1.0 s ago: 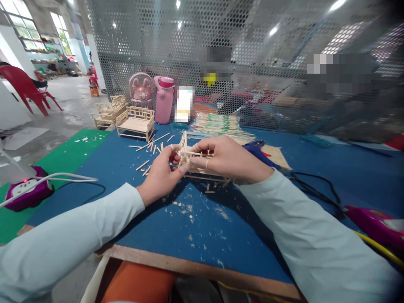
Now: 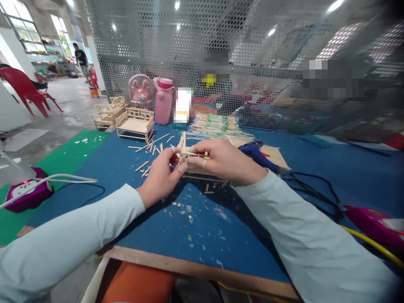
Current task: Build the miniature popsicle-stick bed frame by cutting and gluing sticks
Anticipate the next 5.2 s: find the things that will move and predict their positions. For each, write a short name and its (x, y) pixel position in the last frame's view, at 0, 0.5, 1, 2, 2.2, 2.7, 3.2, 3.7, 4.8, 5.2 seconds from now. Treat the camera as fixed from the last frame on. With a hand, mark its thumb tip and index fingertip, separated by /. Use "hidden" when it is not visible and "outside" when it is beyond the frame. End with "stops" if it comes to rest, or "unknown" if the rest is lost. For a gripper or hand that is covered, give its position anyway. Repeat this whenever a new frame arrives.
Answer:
miniature stick bed frame: (199, 163) (204, 158) (205, 158) (208, 161) (208, 161) (208, 161) (208, 161) (208, 161) (204, 161) (201, 157)
left hand: (185, 164)/(184, 155) (188, 162)/(185, 155) (188, 163)/(185, 155) (171, 150)/(167, 138) (168, 155)/(172, 139) (193, 177)/(202, 121) (176, 131)/(181, 137) (228, 196)/(229, 205) (143, 163)/(137, 164) (141, 153)/(139, 157)
right hand: (190, 159)/(193, 164) (192, 158)/(195, 164) (193, 159)/(187, 161) (311, 130)/(293, 165) (231, 191)/(219, 216) (272, 214)/(204, 185) (281, 242)/(202, 185) outside/(210, 217) (221, 167)/(219, 150) (215, 162)/(215, 147)

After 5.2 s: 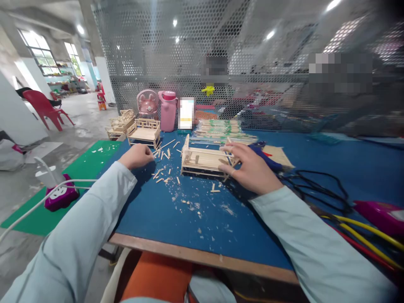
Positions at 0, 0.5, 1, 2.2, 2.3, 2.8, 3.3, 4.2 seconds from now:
thin wooden stick: (164, 146) (164, 146) (169, 144) (196, 155) (195, 154) (194, 156) (191, 152) (190, 154)
left hand: (151, 159)/(150, 163) (165, 155)/(166, 155) (162, 151)/(163, 153) (188, 156)/(188, 172) (184, 156)/(185, 159) (181, 152)/(183, 158) (184, 163)/(183, 159) (189, 167)/(185, 160)
right hand: (219, 164)/(218, 150) (223, 163)/(218, 148) (230, 163)/(225, 140) (206, 158)/(205, 163) (205, 156)/(205, 161) (207, 161)/(206, 163) (199, 150)/(198, 153) (197, 152)/(195, 156)

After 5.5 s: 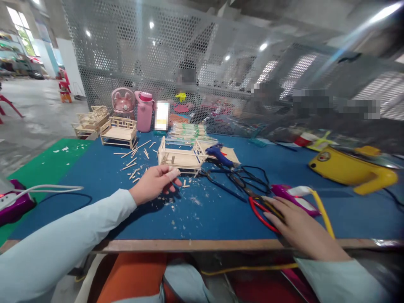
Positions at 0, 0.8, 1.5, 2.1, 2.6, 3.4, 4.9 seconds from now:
thin wooden stick: (176, 174) (186, 184) (192, 188) (178, 170) (179, 172) (179, 176) (171, 152)
blue-handled cutting pliers: (221, 179) (227, 176) (235, 171) (197, 181) (196, 184) (191, 189) hidden
scissors with red and yellow handles: (262, 206) (270, 207) stops
left hand: (181, 172)/(177, 180) (192, 194)/(190, 200) (196, 190)/(189, 201) (187, 172)/(177, 175) (189, 176)/(178, 179) (182, 175)/(173, 196) (174, 170)/(169, 147)

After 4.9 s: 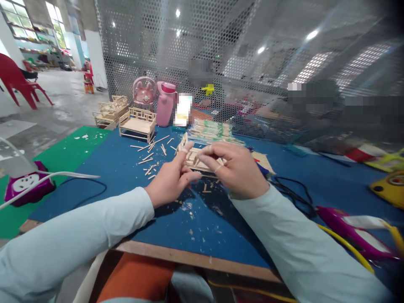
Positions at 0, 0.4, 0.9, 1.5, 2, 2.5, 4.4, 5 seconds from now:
thin wooden stick: (196, 152) (189, 149) (190, 151) (190, 150) (190, 148) (195, 150) (205, 185) (208, 184)
scissors with red and yellow handles: (344, 244) (344, 244) (344, 244) (344, 244) (344, 244) (344, 244) (344, 244) (328, 256)
left hand: (198, 173)/(194, 146) (178, 153)/(174, 138) (188, 164)/(186, 127) (190, 162)/(189, 135) (190, 160)/(189, 137) (186, 160)/(185, 147) (211, 186)/(200, 200) (210, 189)/(207, 197)
right hand: (200, 155)/(199, 162) (195, 152)/(193, 153) (194, 153)/(195, 145) (193, 152)/(195, 138) (193, 152)/(193, 138) (206, 150)/(202, 149) (275, 213)/(270, 213) (291, 259)/(292, 230)

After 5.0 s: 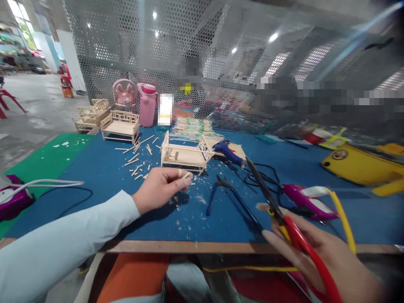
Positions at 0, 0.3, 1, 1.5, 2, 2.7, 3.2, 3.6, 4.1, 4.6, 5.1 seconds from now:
thin wooden stick: (189, 176) (187, 178) (184, 180) (184, 181) (192, 181) (184, 175) (181, 167) (175, 166) (175, 166) (177, 167) (180, 163)
scissors with red and yellow handles: (283, 221) (216, 195) (209, 192) (208, 192) (224, 179) (199, 169) (208, 165) (195, 168) (196, 168) stops
left hand: (190, 181)/(189, 188) (189, 183)/(192, 192) (186, 186)/(190, 198) (181, 186)/(189, 197) (191, 184)/(194, 183) (190, 179)/(194, 176) (181, 168)/(184, 172) (179, 162)/(182, 172) (175, 166)/(180, 172) (175, 168)/(182, 170) (177, 162)/(180, 170)
right hand: (259, 230)/(260, 206) (206, 205)/(208, 185) (196, 204)/(199, 183) (194, 203)/(199, 182) (206, 182)/(205, 177) (189, 172)/(185, 164) (189, 174)/(189, 161) (180, 186)/(182, 166) (179, 190)/(183, 164) (186, 182)/(184, 168) (193, 179)/(188, 173)

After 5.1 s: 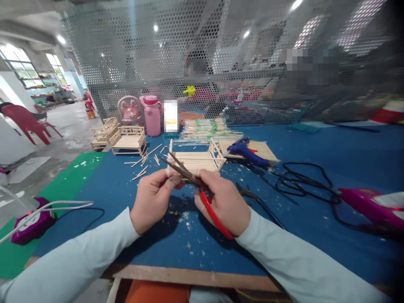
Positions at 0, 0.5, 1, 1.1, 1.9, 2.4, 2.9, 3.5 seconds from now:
thin wooden stick: (181, 177) (178, 178) (179, 178) (179, 178) (182, 179) (177, 176) (190, 187) (182, 177)
scissors with red and yellow handles: (201, 185) (197, 183) (198, 185) (198, 185) (201, 184) hidden hidden (290, 210)
left hand: (177, 176)/(182, 184) (175, 180)/(180, 188) (177, 181)/(177, 196) (177, 181)/(176, 196) (183, 177)/(184, 183) (187, 175)/(187, 171) (195, 188)/(193, 191) (184, 177)/(181, 171)
right hand: (201, 193)/(193, 186) (195, 199)/(188, 178) (194, 203)/(188, 179) (193, 203)/(188, 180) (196, 189)/(193, 183) unknown

